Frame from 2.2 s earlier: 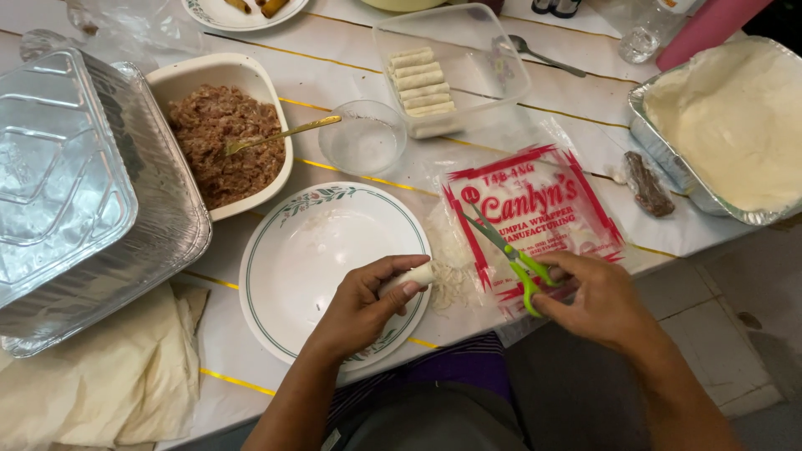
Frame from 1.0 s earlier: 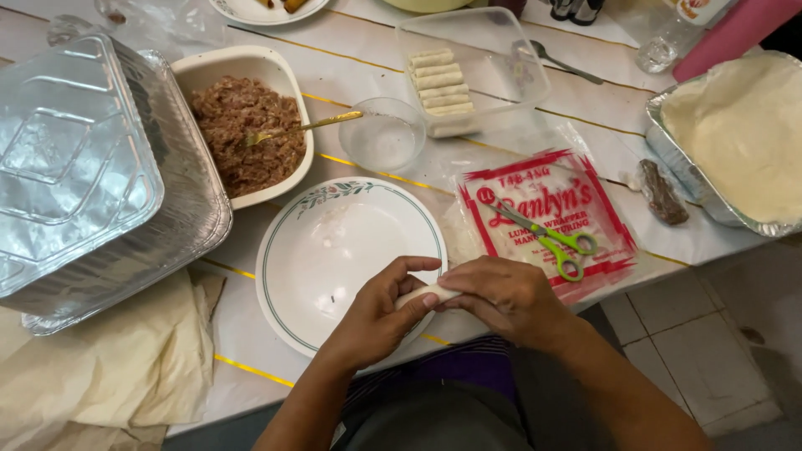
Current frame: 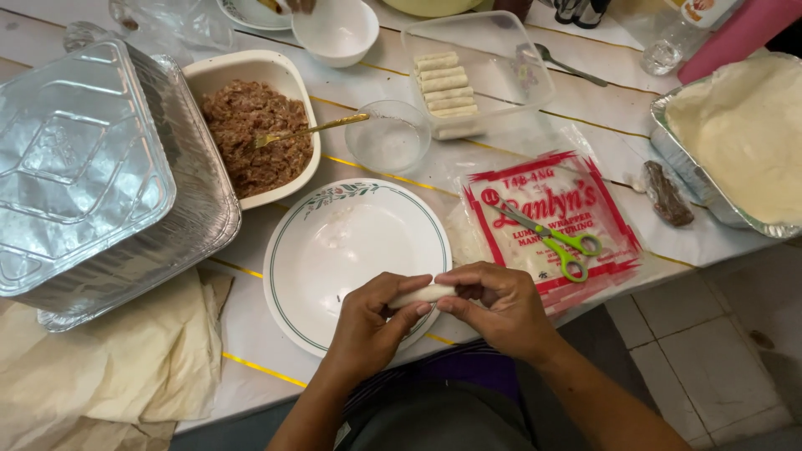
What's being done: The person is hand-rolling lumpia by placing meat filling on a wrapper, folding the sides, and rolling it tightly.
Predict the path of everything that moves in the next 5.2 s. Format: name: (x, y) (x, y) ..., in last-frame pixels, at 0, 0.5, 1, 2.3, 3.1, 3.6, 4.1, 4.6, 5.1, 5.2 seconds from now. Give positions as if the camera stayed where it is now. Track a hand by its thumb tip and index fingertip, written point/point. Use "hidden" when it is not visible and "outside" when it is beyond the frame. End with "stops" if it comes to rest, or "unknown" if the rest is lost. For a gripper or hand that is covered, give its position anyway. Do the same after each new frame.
rolled lumpia: (422, 296) (415, 296) (412, 296) (421, 295) (383, 307) (393, 309) (394, 306) (382, 284) (401, 290) (406, 289)
left hand: (428, 307)/(430, 278) (418, 303)/(425, 283) (413, 304)/(423, 287) (423, 319)/(411, 285) (394, 313)/(389, 299) (400, 316)/(395, 293) (397, 310)/(397, 295) (382, 282)/(371, 275) (395, 290)/(387, 274) (400, 296)/(391, 267)
right hand: (440, 304)/(437, 280) (429, 306)/(428, 279) (435, 308)/(442, 287) (427, 305)/(424, 282) (393, 333)/(396, 304) (401, 315)/(398, 302) (401, 310)/(399, 301) (395, 347)/(403, 256) (410, 306)/(408, 283) (412, 306)/(412, 280)

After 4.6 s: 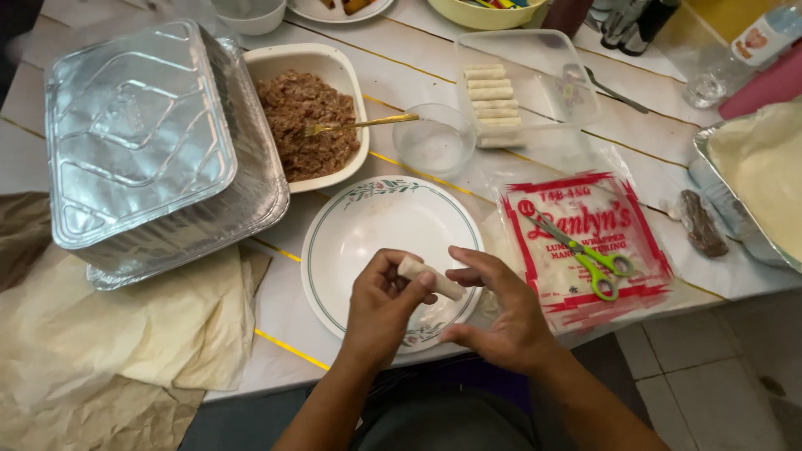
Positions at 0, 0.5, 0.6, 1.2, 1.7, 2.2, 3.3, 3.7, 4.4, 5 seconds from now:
rolled lumpia: (430, 278) (448, 286) (454, 286) (457, 293) (466, 292) (508, 170) hidden hidden hidden (553, 131)
left hand: (432, 276)/(419, 268) (441, 286)/(433, 270) (446, 292)/(439, 263) (449, 301)/(450, 283) (469, 308)/(467, 283) (504, 178)/(489, 166) (487, 94)/(490, 92) (489, 102)/(488, 91) (488, 103)/(488, 93) (542, 145)/(537, 140)
right hand: (442, 340)/(457, 253) (457, 302)/(458, 279) (459, 302)/(462, 277) (467, 307)/(469, 281) (477, 301)/(475, 279) (528, 269)/(555, 221) (542, 271)/(572, 237) (543, 271)/(570, 236) (542, 272)/(567, 236) (585, 255)/(606, 224)

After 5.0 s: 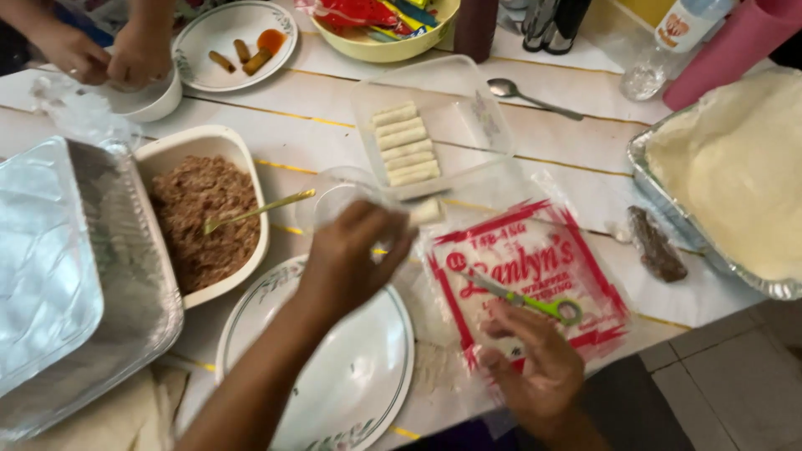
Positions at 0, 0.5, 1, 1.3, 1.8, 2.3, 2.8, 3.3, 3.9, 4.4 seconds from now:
rolled lumpia: (420, 214) (359, 422) outside stops
left hand: (410, 233)/(403, 228) (367, 426)/(351, 409) outside outside outside outside/(327, 439) outside/(323, 439) outside/(329, 445) outside/(332, 438) outside/(330, 436)
right hand: (482, 353)/(500, 312) (380, 441)/(388, 412) outside outside outside outside/(342, 450) outside/(350, 447) outside stops

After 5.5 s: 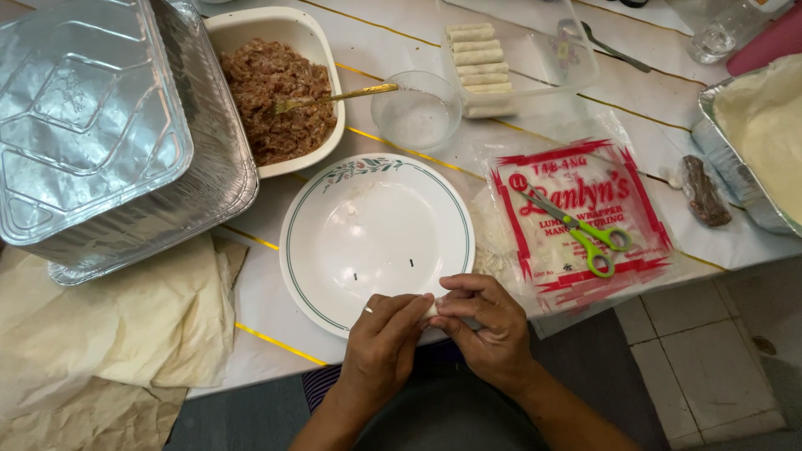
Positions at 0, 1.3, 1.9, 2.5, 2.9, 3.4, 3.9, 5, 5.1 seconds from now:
green-handled scissors: (576, 227) (576, 227) (576, 227) (587, 228) (593, 224) (562, 306) (511, 329) (493, 328) (493, 327)
rolled lumpia: (431, 308) (432, 307) (425, 296) (454, 267) (456, 269) (462, 270) (468, 272) stops
left hand: (423, 314)/(427, 296) (424, 316)/(427, 292) (419, 305)/(424, 280) (453, 275)/(459, 250) (452, 276)/(458, 251) (459, 270)/(460, 252) (463, 267)/(471, 255) stops
right hand: (434, 319)/(439, 307) (437, 320)/(441, 303) (581, 257)/(584, 245) (607, 262)/(607, 231) (612, 258)/(610, 223) (554, 352)/(541, 311) (513, 381)/(482, 336) (490, 372)/(468, 339) (490, 373)/(468, 341)

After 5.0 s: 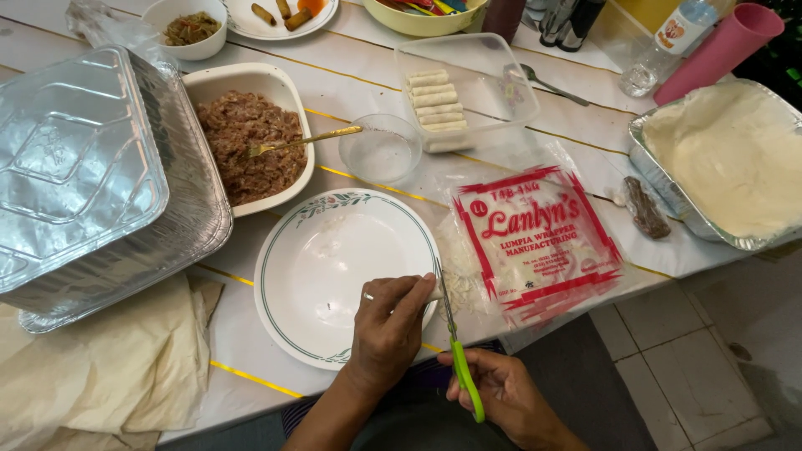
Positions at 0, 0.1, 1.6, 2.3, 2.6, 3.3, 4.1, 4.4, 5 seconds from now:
rolled lumpia: (429, 293) (429, 292) (429, 293) (430, 293) (427, 295) (419, 299) (420, 299) (418, 298) (412, 299)
left hand: (424, 289)/(428, 276) (423, 287)/(427, 276) (428, 303)/(432, 278) (429, 304)/(435, 281) (430, 306)/(436, 282) (426, 306)/(434, 293) stops
right hand: (458, 387)/(437, 358) (457, 388)/(438, 359) (462, 388)/(440, 356) (460, 386)/(442, 357) (458, 390)/(444, 360) (465, 393)/(445, 359) (464, 395)/(442, 363) (461, 395)/(441, 366) (474, 400)/(449, 365)

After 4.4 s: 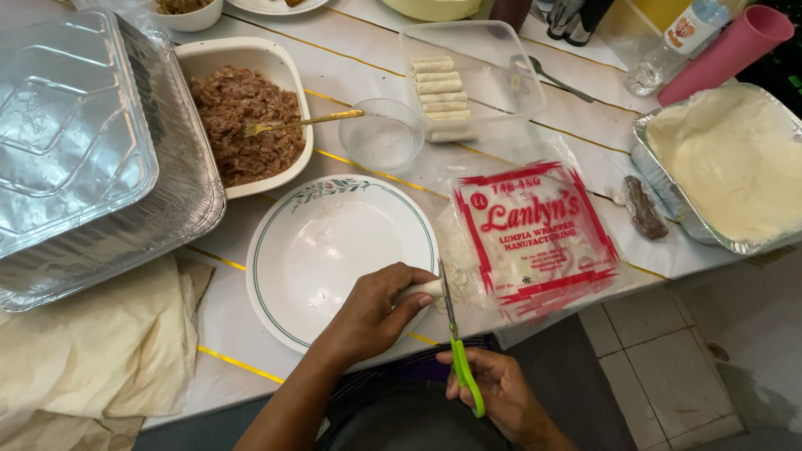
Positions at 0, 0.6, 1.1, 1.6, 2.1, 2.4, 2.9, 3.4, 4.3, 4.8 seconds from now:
green-handled scissors: (455, 341) (464, 344) (457, 345) (456, 345) (467, 343) (466, 340) (522, 316) (505, 309) (461, 340) (527, 245)
rolled lumpia: (420, 289) (413, 290) (414, 292) (413, 293) (408, 295) (407, 295) (403, 287) (412, 293) (407, 299) (407, 300)
right hand: (459, 388)/(439, 358) (472, 394)/(447, 357) (466, 391)/(441, 360) (465, 392)/(441, 363) (477, 390)/(450, 359) (471, 390)/(449, 357) (514, 366)/(514, 321) (493, 361)/(501, 321) (469, 390)/(454, 359) (538, 284)/(554, 265)

